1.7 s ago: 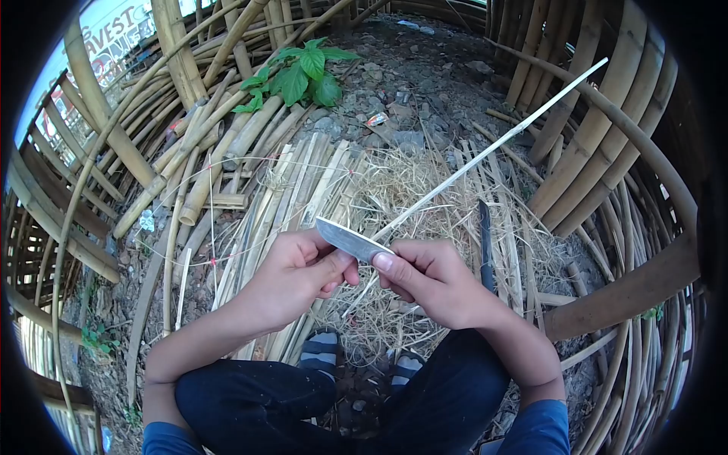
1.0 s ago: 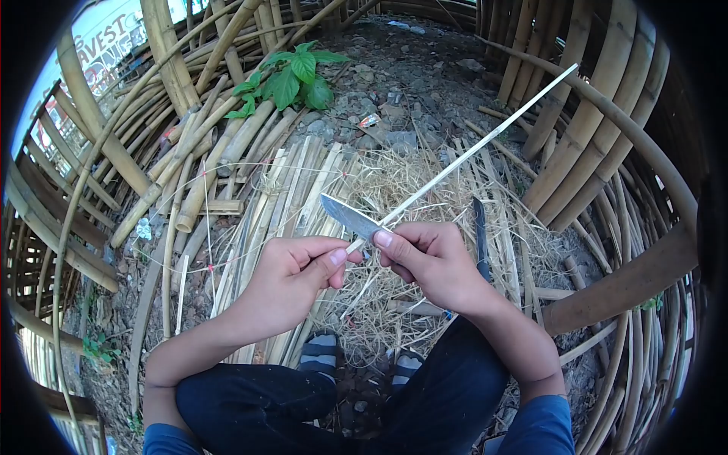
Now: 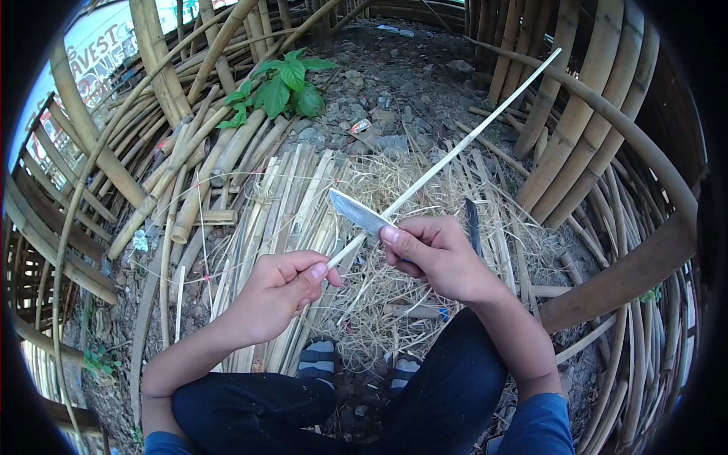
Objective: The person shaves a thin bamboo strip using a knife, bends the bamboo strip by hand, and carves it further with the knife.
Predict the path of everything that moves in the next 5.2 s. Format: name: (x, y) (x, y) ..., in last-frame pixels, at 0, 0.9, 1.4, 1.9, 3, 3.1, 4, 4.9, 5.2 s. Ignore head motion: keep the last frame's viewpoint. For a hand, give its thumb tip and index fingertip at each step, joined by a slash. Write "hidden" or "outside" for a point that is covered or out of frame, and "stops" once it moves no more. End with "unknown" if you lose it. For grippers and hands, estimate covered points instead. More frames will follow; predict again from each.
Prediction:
thin bamboo strip: (425, 179) (424, 176) (405, 178) (403, 213) (435, 178) (434, 179) (363, 153) (384, 181) (416, 180)
small knife with blue handle: (380, 227) (377, 230) (481, 164) (442, 177) (368, 241) (367, 241) (429, 186) (454, 168) (376, 227)
left hand: (326, 266)/(339, 283) (322, 274)/(334, 295) (298, 279)/(308, 297) (341, 268)/(351, 277) (349, 263)/(350, 257) (349, 263)/(350, 259) (302, 246)/(300, 246) (309, 259)/(307, 266) (330, 263)/(325, 271)
right hand: (386, 231)/(391, 266) (382, 233)/(389, 271) (483, 161)/(469, 186) (414, 184)/(411, 193) (364, 249)/(381, 278) (366, 247)/(381, 277) (429, 191)/(423, 226) (454, 167)/(445, 194) (378, 229)/(385, 261)

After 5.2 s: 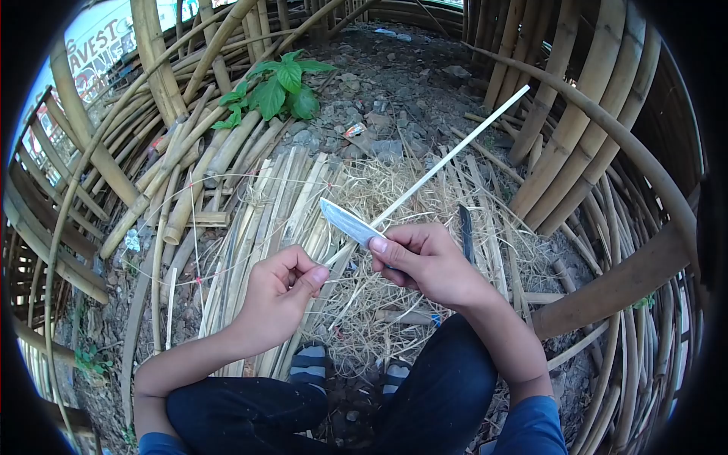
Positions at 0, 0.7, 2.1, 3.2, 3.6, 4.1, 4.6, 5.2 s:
thin bamboo strip: (412, 190) (415, 201) (417, 183) (415, 195) (379, 197) (406, 199) (406, 200) (395, 203)
small knife with blue handle: (371, 238) (360, 249) (349, 255) (355, 257) (426, 199) (357, 259) (350, 260) (378, 240)
left hand: (324, 272)/(318, 281) (328, 276)/(323, 286) (324, 271)/(337, 277) (325, 280)/(341, 282) (299, 277)/(313, 282) (314, 279)/(329, 290) (316, 279)/(330, 289) (300, 284)/(315, 295)
right hand: (373, 240)/(379, 271) (363, 251)/(369, 281) (353, 254)/(358, 285) (361, 255)/(369, 280) (423, 201)/(416, 230) (362, 257)/(375, 284) (357, 256)/(371, 285) (381, 238)/(387, 271)

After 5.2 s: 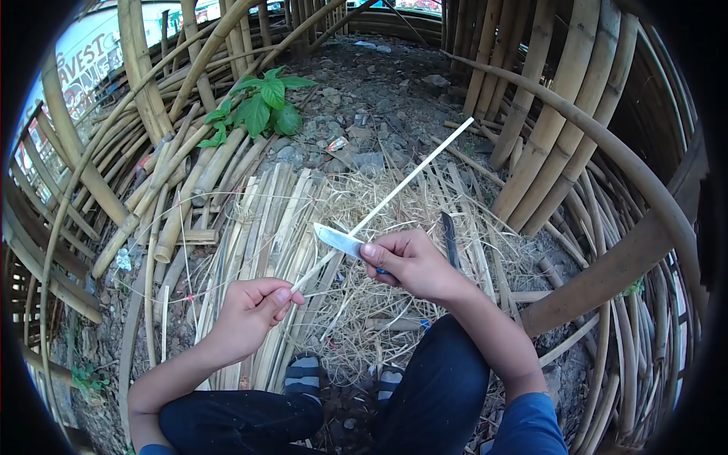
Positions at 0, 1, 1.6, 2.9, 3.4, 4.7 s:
thin bamboo strip: (373, 213) (359, 232) (355, 237) (368, 230) (344, 236) (314, 232)
small knife with blue handle: (358, 248) (391, 223) (415, 213) (337, 271) (390, 227) (461, 199)
left hand: (289, 292)/(303, 302) (275, 300)/(287, 311) (258, 304)/(269, 314) (267, 304)/(271, 327) (252, 304)/(258, 326) (221, 306)/(229, 319)
right hand: (361, 246)/(369, 276) (394, 219)/(396, 252) (422, 207)/(419, 239) (339, 271)/(353, 300) (396, 224)/(397, 257) (466, 196)/(455, 224)

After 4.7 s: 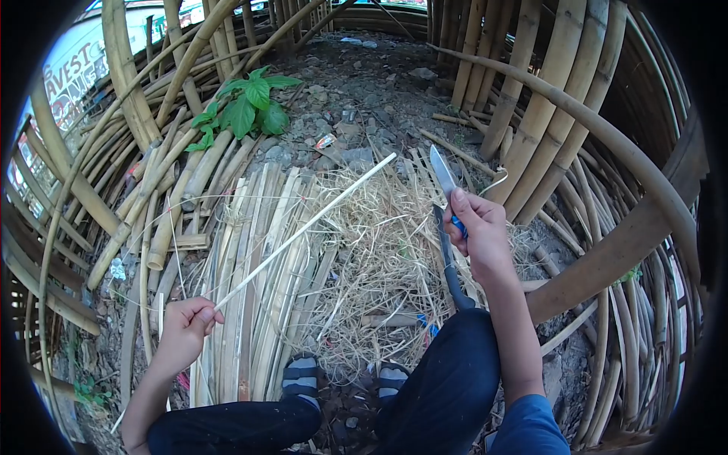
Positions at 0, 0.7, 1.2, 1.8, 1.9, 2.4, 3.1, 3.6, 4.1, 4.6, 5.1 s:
thin bamboo strip: (301, 231) (358, 217) (353, 207) (357, 213) (332, 228) (365, 224) (351, 216) (358, 221) (341, 226) (342, 239) (337, 237)
small knife with blue handle: (450, 190) (331, 253) (357, 232) (349, 244) (363, 227) (327, 265) (369, 239) (357, 244) (399, 215) (377, 235) (411, 206)
left hand: (212, 312)/(220, 324) (275, 295)/(281, 290) (265, 289)/(270, 287) (269, 294)/(275, 288) (263, 292)/(271, 289) (282, 290)/(290, 288) (259, 292)/(267, 291) (263, 294)/(270, 292) (250, 302)/(258, 302) (249, 304)/(258, 305) (237, 310)/(246, 311)
right hand: (456, 187)/(445, 217) (335, 249)/(342, 280) (361, 227)/(367, 260) (353, 241)/(359, 271) (367, 221)/(368, 254) (330, 262)/(344, 292) (371, 232)/(376, 259) (360, 239)/(370, 271) (402, 209)/(405, 240) (380, 227)/(385, 259) (416, 206)/(415, 234)

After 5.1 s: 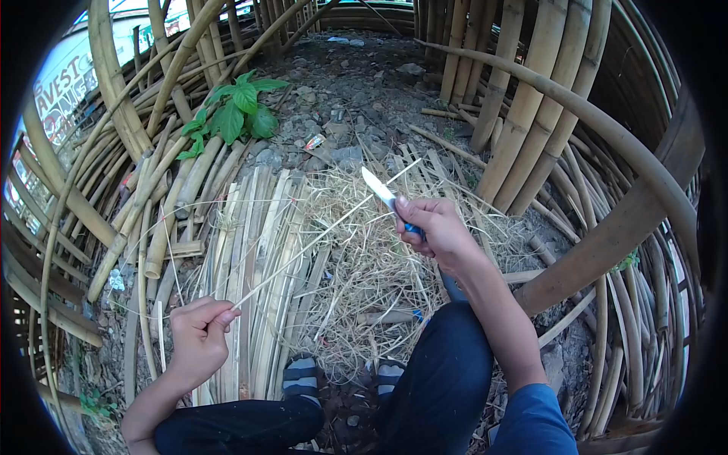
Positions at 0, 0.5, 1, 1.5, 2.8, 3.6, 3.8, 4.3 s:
small knife with blue handle: (392, 201) (352, 234) (403, 206) (381, 221) (372, 219) (379, 208) (370, 218) (368, 217)
right hand: (397, 201)/(398, 230) (353, 231)/(363, 266) (408, 200)/(410, 232) (389, 210)/(393, 242) (376, 212)/(385, 246) (385, 203)/(390, 236) (379, 209)/(386, 243) (378, 206)/(386, 239)

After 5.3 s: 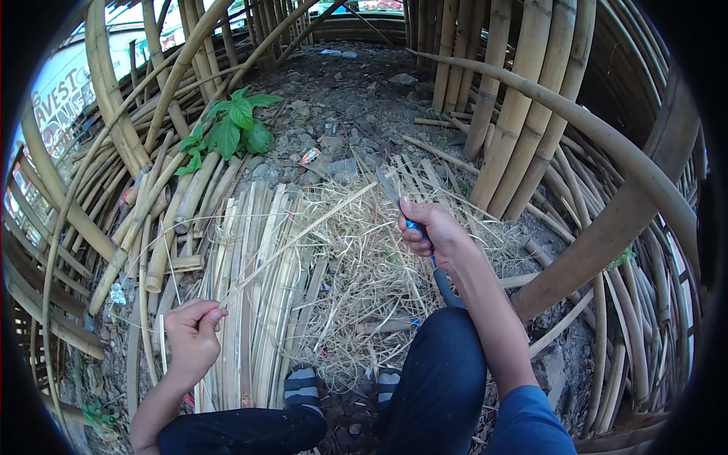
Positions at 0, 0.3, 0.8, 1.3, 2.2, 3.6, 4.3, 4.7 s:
thin bamboo strip: (290, 243) (284, 232) (261, 296) (230, 273) (226, 300) (180, 218) (206, 233) (298, 198)
small knife with blue handle: (399, 202) (428, 203) (412, 208) (449, 188) (449, 216) (437, 226) (472, 201) (370, 217)
left hand: (215, 310)/(220, 312) (207, 309)/(213, 311) (231, 311)/(237, 312) (205, 295)/(201, 280) (197, 320)/(205, 309) (129, 264)/(124, 253) (171, 273)/(170, 264) (249, 271)/(262, 283)
right hand: (404, 196)/(408, 225) (424, 193)/(422, 215) (388, 226)/(399, 204) (436, 193)/(436, 188) (434, 219)/(441, 217) (417, 240)/(405, 213) (456, 182)/(454, 178) (369, 219)/(360, 239)

